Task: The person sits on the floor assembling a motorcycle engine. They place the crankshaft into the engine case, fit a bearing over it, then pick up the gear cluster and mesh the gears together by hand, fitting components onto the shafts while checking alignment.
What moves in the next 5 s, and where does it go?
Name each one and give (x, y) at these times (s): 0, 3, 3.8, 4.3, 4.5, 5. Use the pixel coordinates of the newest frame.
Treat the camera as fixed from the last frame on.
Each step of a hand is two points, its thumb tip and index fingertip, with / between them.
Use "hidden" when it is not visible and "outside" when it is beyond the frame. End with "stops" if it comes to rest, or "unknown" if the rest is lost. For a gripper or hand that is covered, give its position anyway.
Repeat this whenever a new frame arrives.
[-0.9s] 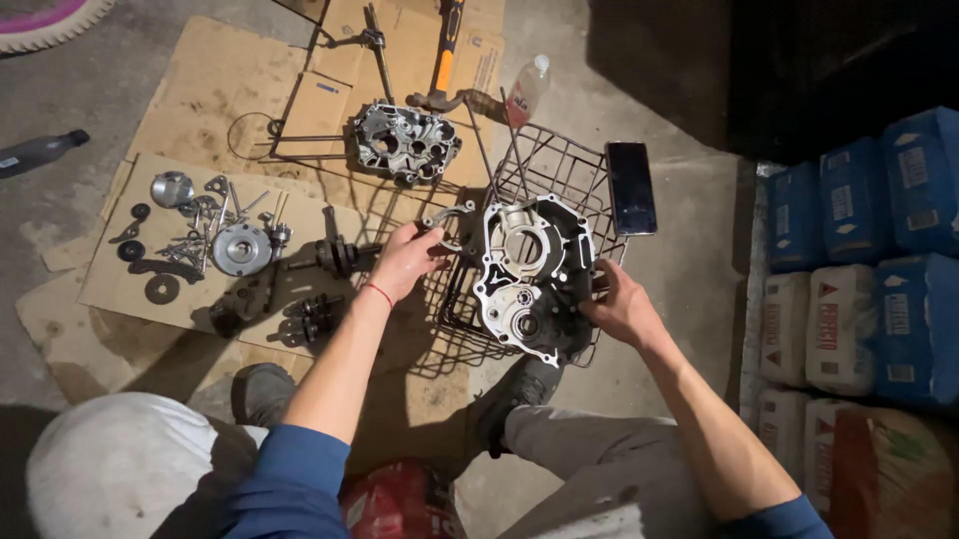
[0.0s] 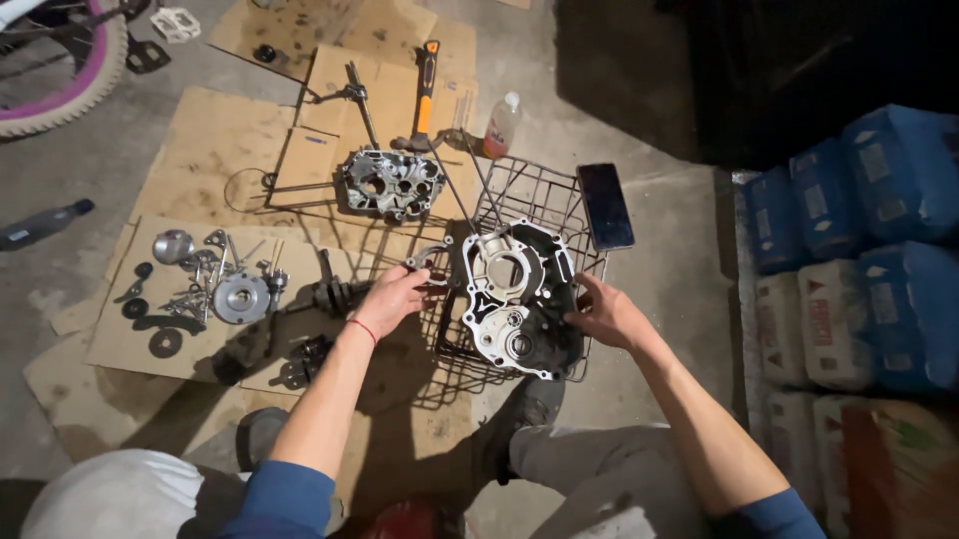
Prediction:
steel crankshaft with connecting rod: (333, 293) (371, 299) (382, 298) (412, 343) (452, 340) (469, 336)
large black and silver engine case half: (518, 296) (497, 291) stops
left hand: (423, 272)/(429, 271) outside (261, 333)/(270, 351) (364, 272)/(382, 276) (346, 273)/(356, 265) (377, 371)/(383, 335)
right hand: (568, 318)/(574, 277) (404, 249)/(394, 265) (398, 199)/(385, 226) (450, 228)/(431, 269) (505, 232)/(484, 276) (538, 235)/(518, 271)

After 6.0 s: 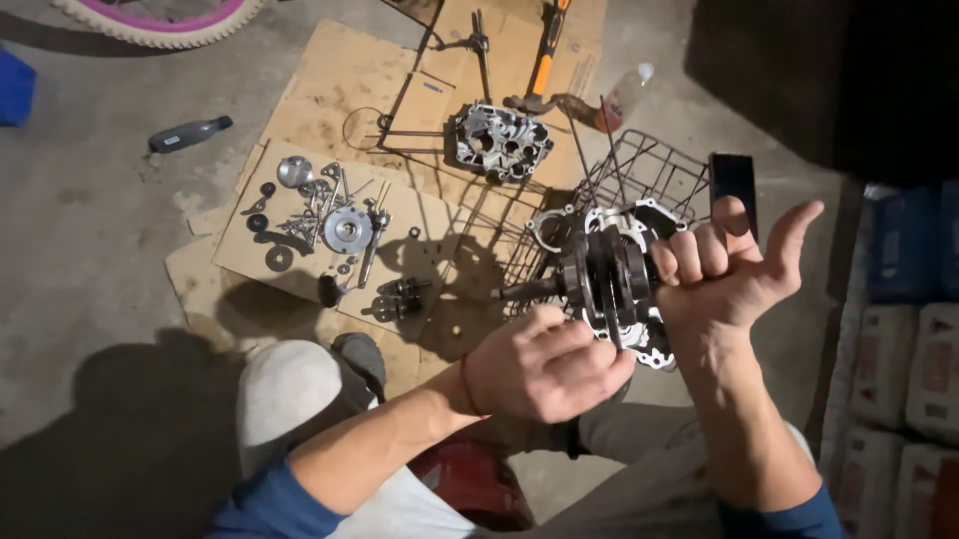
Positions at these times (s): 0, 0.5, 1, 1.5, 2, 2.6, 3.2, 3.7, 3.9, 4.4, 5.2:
steel crankshaft with connecting rod: (607, 279) (596, 293) (601, 297) (620, 290) (655, 285) (670, 262) (654, 261) (635, 261) (626, 260) (608, 254) (585, 267)
left hand: (606, 374)/(628, 354) (560, 162)/(573, 154) (553, 171)/(568, 177) (557, 203)/(566, 174) (625, 318)/(637, 282) (631, 301)/(606, 158) (627, 310)/(649, 199) (609, 292)/(647, 200) (630, 284)/(623, 188) (580, 285)/(593, 223) (512, 246)/(514, 227)
right hand: (826, 212)/(730, 238) (837, 237)/(736, 265) (844, 239)/(738, 265) (847, 251)/(757, 279) (895, 242)/(792, 275) (949, 248)/(826, 264) (777, 224)/(724, 227) (730, 222)/(684, 234) (729, 225)/(683, 236) (751, 232)/(700, 243) (629, 319)/(645, 239)

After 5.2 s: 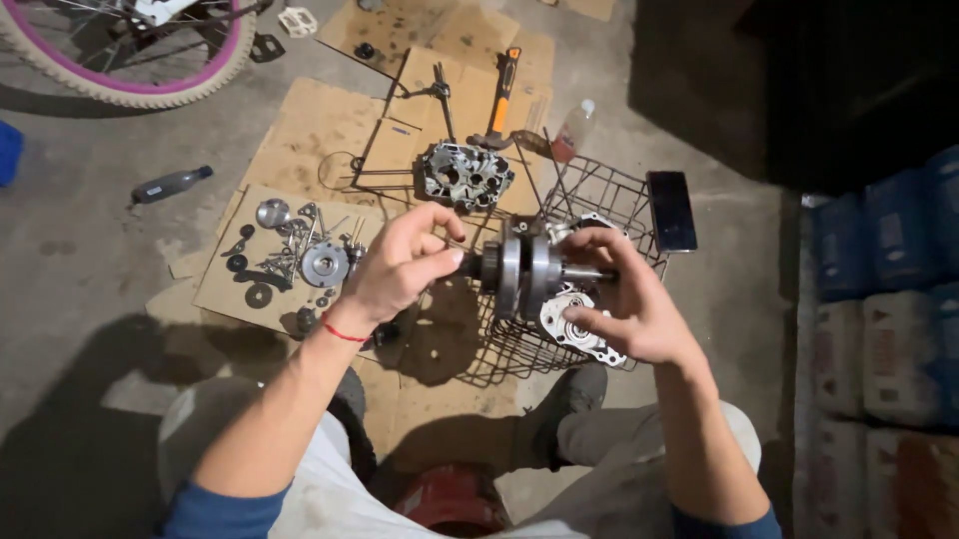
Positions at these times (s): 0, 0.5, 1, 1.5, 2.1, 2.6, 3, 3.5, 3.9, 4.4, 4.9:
steel crankshaft with connecting rod: (521, 269) (482, 286) (487, 278) (508, 300) (545, 323) (545, 312) (525, 327) (531, 322) (505, 289) (478, 276) (511, 338)
left hand: (454, 254)/(455, 238) (449, 240)/(444, 264) (441, 242)/(447, 260) (486, 302)/(481, 313) (509, 366)/(523, 362) (512, 344)/(536, 299) (480, 338)/(459, 226) (473, 336)/(510, 251) (451, 312)/(462, 272) (431, 307)/(435, 300) (460, 351)/(452, 315)
right hand: (565, 315)/(573, 241) (509, 326)/(533, 254) (540, 274)/(554, 231) (617, 244)/(561, 216) (658, 232)/(588, 230) (654, 246)/(617, 239) (582, 319)/(569, 324) (579, 322)/(570, 321) (615, 280)/(575, 279) (519, 213)/(456, 233) (459, 236)/(419, 223)

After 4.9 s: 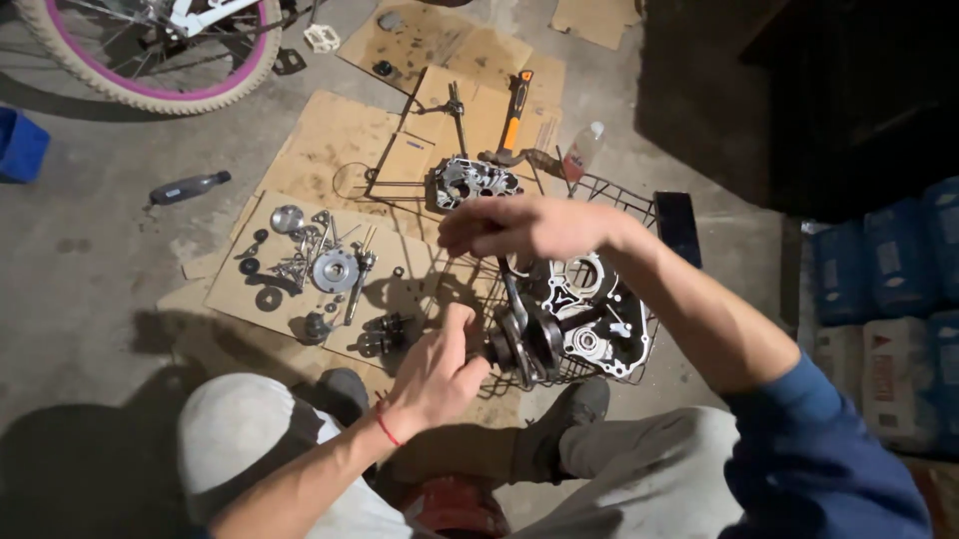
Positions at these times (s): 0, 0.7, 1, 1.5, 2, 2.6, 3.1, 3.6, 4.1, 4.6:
steel crankshaft with connecting rod: (524, 341) (501, 297) (500, 306) (511, 303) (523, 336) (509, 324) (531, 311) stops
left hand: (472, 352)/(466, 316) (495, 310)/(453, 250) (518, 340)/(451, 244) (531, 336)/(466, 254) (483, 305)/(487, 270) (463, 286)/(504, 291) (477, 279)/(499, 321) (482, 276)/(529, 330) (474, 268)/(551, 333) (470, 274)/(534, 330)
right hand: (481, 238)/(441, 225) (530, 298)/(539, 274) (524, 279)/(529, 281) (539, 253)/(530, 281) (516, 245)/(503, 258) (576, 284)/(555, 295) (613, 267)/(592, 251) (593, 250)/(585, 277) (572, 251)/(565, 271) (580, 251)/(561, 257)

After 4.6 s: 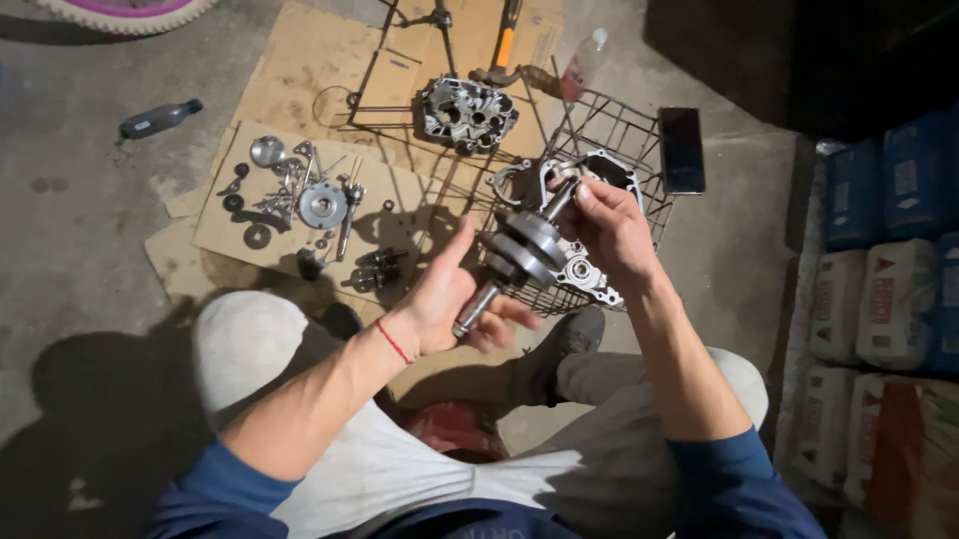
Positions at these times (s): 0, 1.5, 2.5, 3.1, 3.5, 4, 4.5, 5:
steel crankshaft with connecting rod: (526, 250) (550, 267) (706, 121) (655, 158) (627, 157) (601, 175) (630, 174) (714, 194)
left hand: (461, 217)/(532, 275) (489, 228)/(545, 230) (667, 191)/(665, 51) (621, 214)/(651, 99) (578, 191)/(583, 97) (541, 166)/(550, 125) (581, 143)/(603, 98) (655, 136)/(670, 120)
right hand: (580, 187)/(560, 195) (643, 238)/(596, 207) outside/(927, 68) (920, 80)/(815, 138) (840, 100)/(784, 144) (751, 112)/(739, 157) unknown

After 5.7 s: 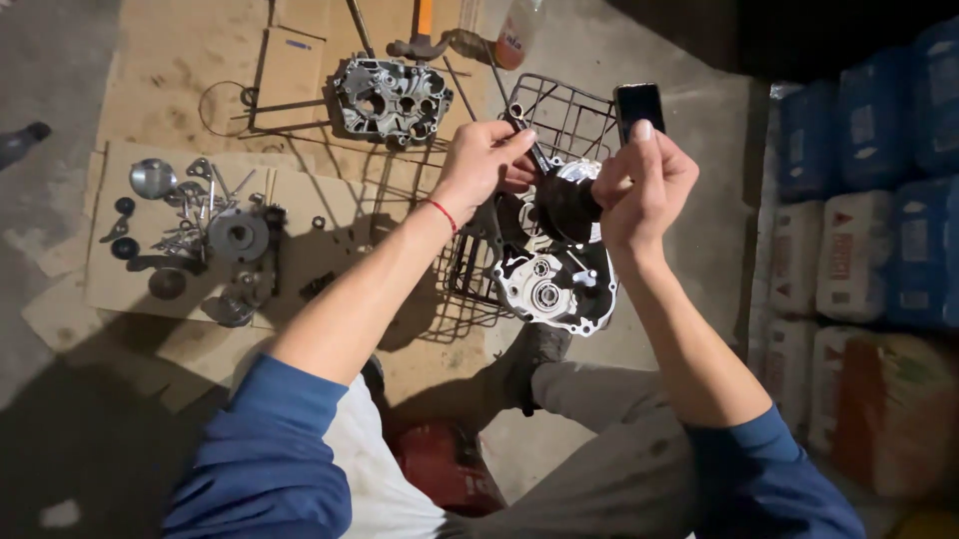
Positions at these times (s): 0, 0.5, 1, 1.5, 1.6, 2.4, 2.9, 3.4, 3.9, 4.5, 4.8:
steel crankshaft with connecting rod: (568, 205) (540, 219) (533, 221) (533, 222) (533, 219) (524, 219) (529, 210) (525, 211) (530, 211) (525, 213) (509, 212)
left hand: (531, 134)/(529, 153) (521, 144)/(520, 160) (524, 152)/(514, 165) (520, 150)/(514, 163) (519, 149)/(513, 162) (503, 153)/(495, 162) (505, 154)/(492, 162) (503, 151)/(492, 160) (501, 151)/(492, 163) (492, 187)/(467, 154) (515, 269)/(472, 165)
right hand: (648, 128)/(629, 178) (601, 156)/(596, 190) (586, 168)/(583, 198) (584, 167)/(579, 197) (580, 167)/(577, 197) (564, 217)/(562, 193) (556, 212)/(558, 187) (550, 209)/(549, 185) (546, 206)/(554, 184) (536, 191)/(544, 178) (523, 152)/(532, 194)

